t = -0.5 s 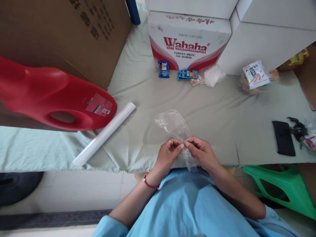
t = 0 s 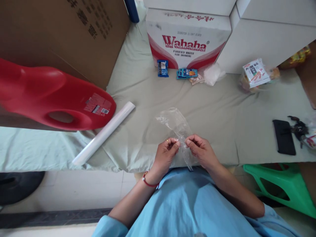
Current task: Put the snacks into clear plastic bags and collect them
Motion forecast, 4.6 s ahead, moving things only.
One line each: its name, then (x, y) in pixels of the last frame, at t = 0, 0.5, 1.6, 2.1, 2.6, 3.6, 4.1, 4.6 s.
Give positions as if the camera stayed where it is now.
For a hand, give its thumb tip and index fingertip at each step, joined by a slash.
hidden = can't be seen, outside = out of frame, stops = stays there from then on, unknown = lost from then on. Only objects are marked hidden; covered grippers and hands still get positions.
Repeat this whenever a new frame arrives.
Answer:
clear plastic sheet: (178, 132) (179, 132) (190, 132) (188, 131) (183, 128) stops
light blue snack packet: (187, 73) (187, 73) (187, 73) (187, 73) (187, 73) (184, 70) (183, 87) (187, 127)
left hand: (182, 142)/(179, 145) (178, 138)/(176, 143) (167, 151)/(174, 155) (170, 122)/(170, 111) (165, 117)/(166, 107) stops
right hand: (186, 140)/(186, 145) (186, 142)/(186, 147) (210, 122)/(210, 118) (213, 142)/(212, 131) (201, 128)/(197, 120) (188, 71)/(187, 72) (187, 90)/(184, 87) (187, 124)/(181, 121)

